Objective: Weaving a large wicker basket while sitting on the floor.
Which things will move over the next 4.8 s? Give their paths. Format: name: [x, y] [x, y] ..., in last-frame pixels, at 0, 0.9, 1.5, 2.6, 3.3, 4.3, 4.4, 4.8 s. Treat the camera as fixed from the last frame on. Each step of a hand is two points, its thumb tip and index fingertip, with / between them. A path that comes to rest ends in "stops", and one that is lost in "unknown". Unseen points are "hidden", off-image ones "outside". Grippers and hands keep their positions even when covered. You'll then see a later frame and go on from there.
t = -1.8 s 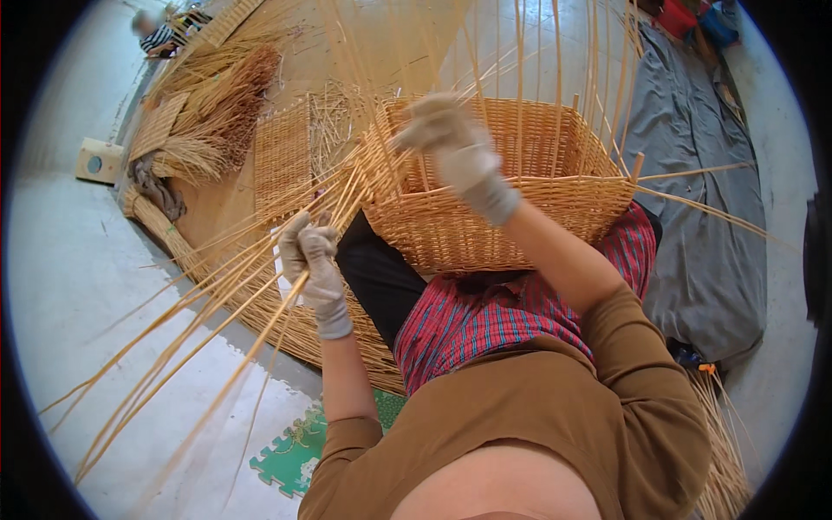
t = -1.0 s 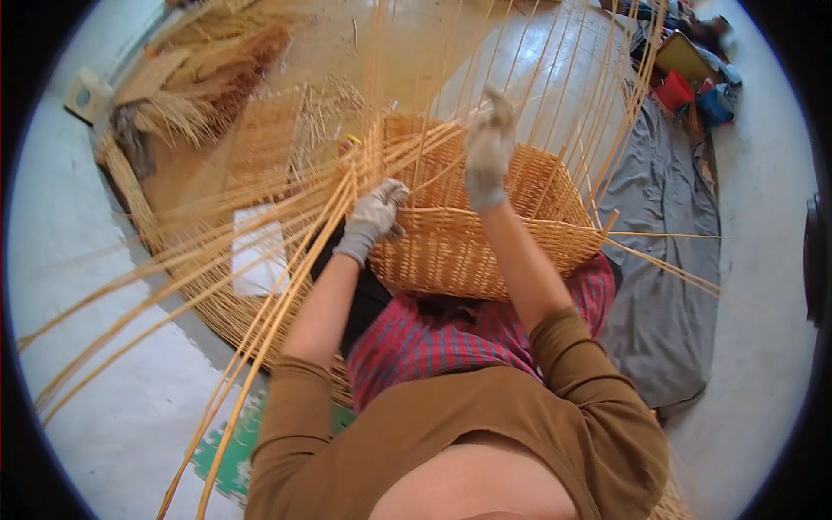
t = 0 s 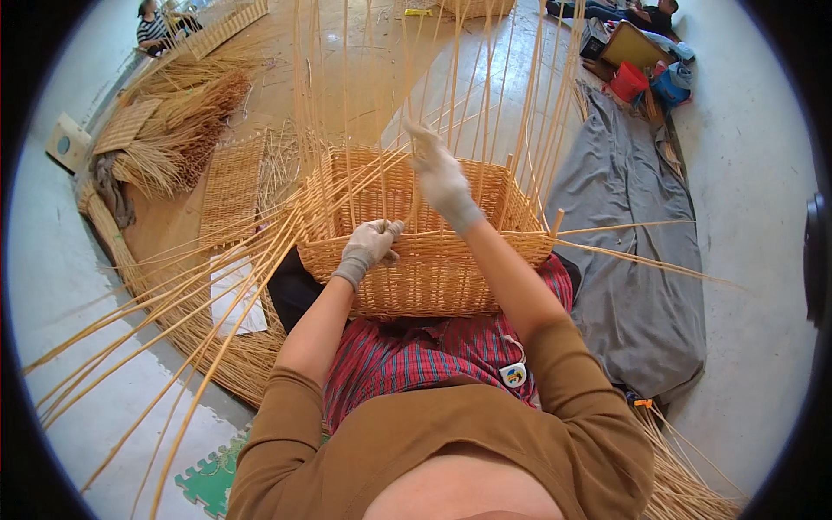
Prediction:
large rectangular wicker basket: [422, 234] [426, 240] [446, 239] [420, 234] [411, 234] [416, 227] stops
left hand: [401, 224]/[398, 235] [453, 230]/[446, 236] [456, 199]/[434, 185] [391, 260]/[389, 249] [281, 268]/[274, 250] [315, 258]/[292, 246] [318, 244]/[298, 228] [324, 233]/[323, 233]
right hand: [430, 168]/[435, 145] [503, 210]/[514, 199] [541, 235]/[537, 226] [519, 232]/[534, 201] [254, 358]/[242, 344] [424, 215]/[418, 214] [422, 212]/[416, 211] [387, 169]/[385, 168]

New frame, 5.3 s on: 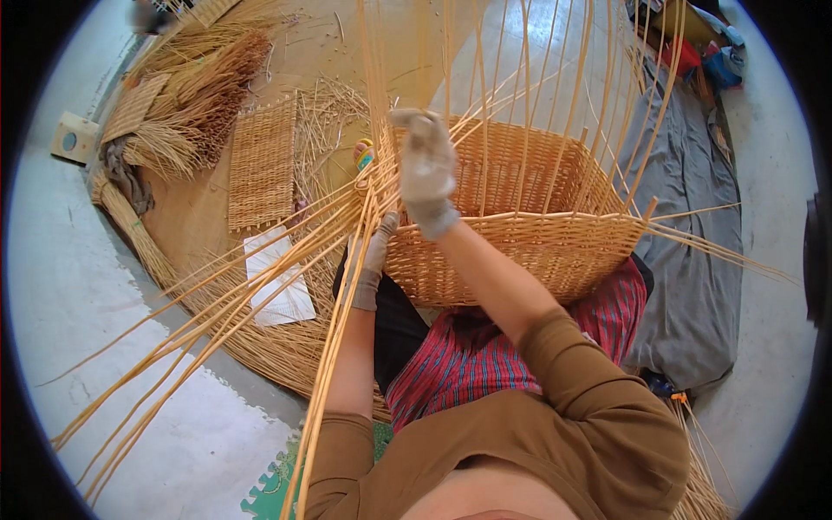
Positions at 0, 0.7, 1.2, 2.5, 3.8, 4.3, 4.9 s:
large rectangular wicker basket: [510, 218] [519, 224] [512, 228] [519, 228] [562, 237] [513, 216] [519, 244]
left hand: [384, 216]/[385, 213] [418, 243]/[414, 201] [459, 205]/[450, 214] [570, 214]/[564, 211] [605, 231]/[615, 213] [692, 236]/[702, 192] [402, 292]/[379, 273]
right hand: [412, 128]/[419, 111] [514, 201]/[496, 203] [527, 198]/[536, 190] [616, 224]/[621, 220] [645, 221]/[653, 203] [627, 210]/[633, 212] [421, 266]/[434, 216]

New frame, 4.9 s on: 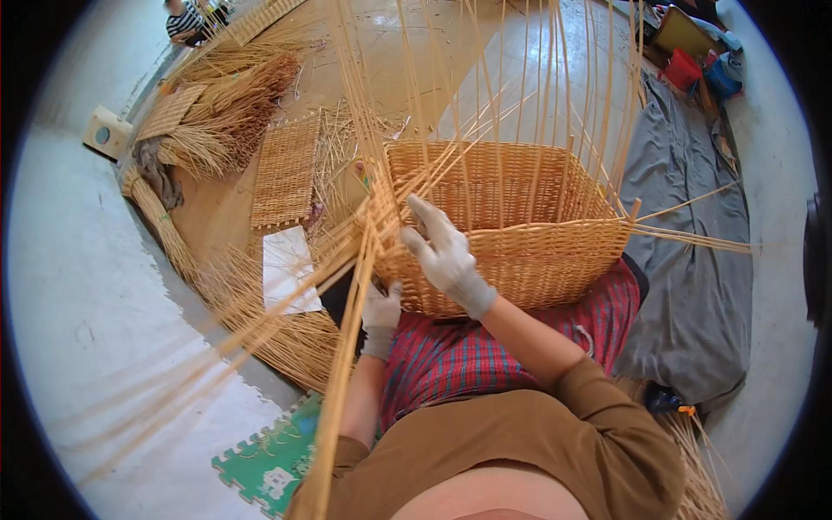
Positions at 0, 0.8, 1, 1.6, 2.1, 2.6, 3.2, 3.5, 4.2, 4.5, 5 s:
left hand: [395, 280]/[374, 261] [383, 280]/[374, 263] [375, 285]/[367, 273] [376, 285]/[359, 257] [414, 229]/[415, 233] [432, 224]/[428, 241] [423, 245]/[415, 237] [423, 238]/[415, 218] [466, 202]/[457, 200] [465, 200]/[462, 196] [482, 206]/[471, 217]
right hand: [402, 237]/[417, 198] [394, 177]/[416, 162] [357, 175]/[356, 187] [453, 238]/[436, 250] [500, 228]/[504, 223] [459, 171]/[459, 139] [441, 239]/[439, 228] [562, 371]/[589, 394] [493, 162]/[498, 150] [506, 156]/[491, 158] [527, 170]/[533, 144]

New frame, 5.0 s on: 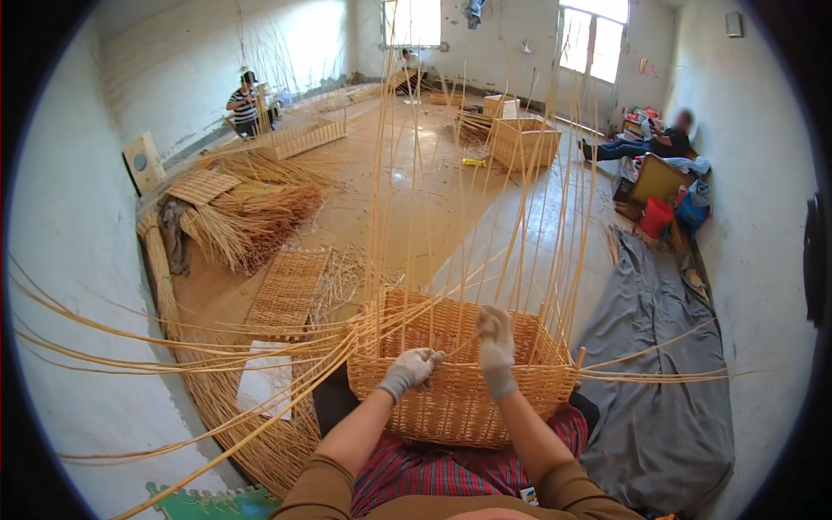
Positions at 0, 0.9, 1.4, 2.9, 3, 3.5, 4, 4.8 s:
large rectangular wicker basket: [462, 369] [463, 373] [478, 369] [480, 368] [478, 368] [471, 369] [468, 373] [461, 365]
left hand: [448, 354]/[439, 364] [471, 360]/[465, 362] [475, 345]/[469, 343] [519, 381]/[536, 364] [520, 378]/[539, 361] [380, 395]/[382, 391] [298, 413]/[313, 398] [375, 364]/[362, 354]
right hand: [486, 324]/[492, 303] [539, 364]/[548, 359] [584, 380]/[579, 376] [599, 365]/[589, 366] [601, 364]/[592, 361] [519, 396]/[530, 373] [300, 447]/[288, 424] [469, 357]/[469, 352]

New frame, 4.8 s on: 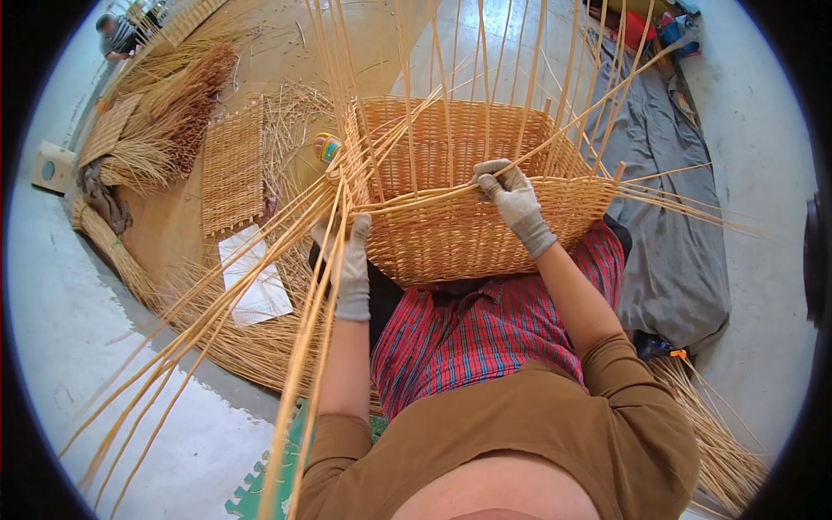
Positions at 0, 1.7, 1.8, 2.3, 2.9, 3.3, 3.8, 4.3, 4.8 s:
large rectangular wicker basket: [478, 192] [486, 189] [476, 193] [485, 190] [491, 194] [485, 194] [497, 194] [502, 192] [480, 192]
left hand: [367, 219]/[344, 209] [429, 178]/[423, 197] [427, 188]/[416, 201] [460, 156]/[445, 141] [495, 171]/[487, 181] [492, 163]/[477, 157] [537, 183]/[527, 192] [579, 183]/[570, 184] [581, 224]/[586, 195]
right hand: [481, 178]/[479, 172] [451, 108]/[461, 73] [499, 148]/[500, 120] [552, 186]/[549, 187] [586, 191]/[582, 186] [602, 190]/[606, 187] [619, 170]/[625, 152] [627, 140]/[629, 133] [614, 193]/[632, 175]

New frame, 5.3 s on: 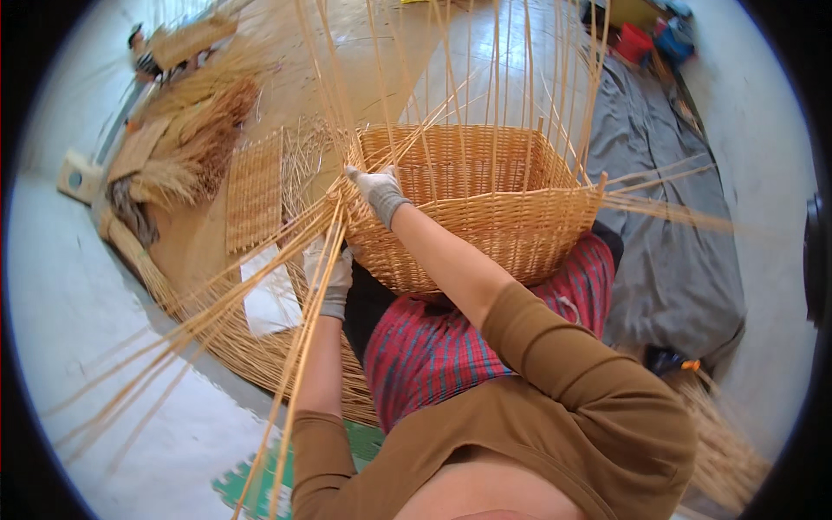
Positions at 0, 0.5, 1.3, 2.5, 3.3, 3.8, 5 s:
large rectangular wicker basket: [471, 208] [470, 221] [495, 213] [474, 213] [474, 213] [488, 209] [473, 216]
left hand: [352, 248]/[337, 224] [353, 257]/[348, 236] [388, 230]/[381, 215] [394, 235]/[383, 225] [454, 198]/[448, 210] [500, 189]/[493, 203] [309, 258]/[300, 251]
right hand: [352, 172]/[393, 168] [361, 165]/[359, 165] [456, 223]/[450, 236] [409, 210]/[412, 206] [517, 167]/[522, 144] [531, 140]/[527, 116] [420, 284]/[408, 275]

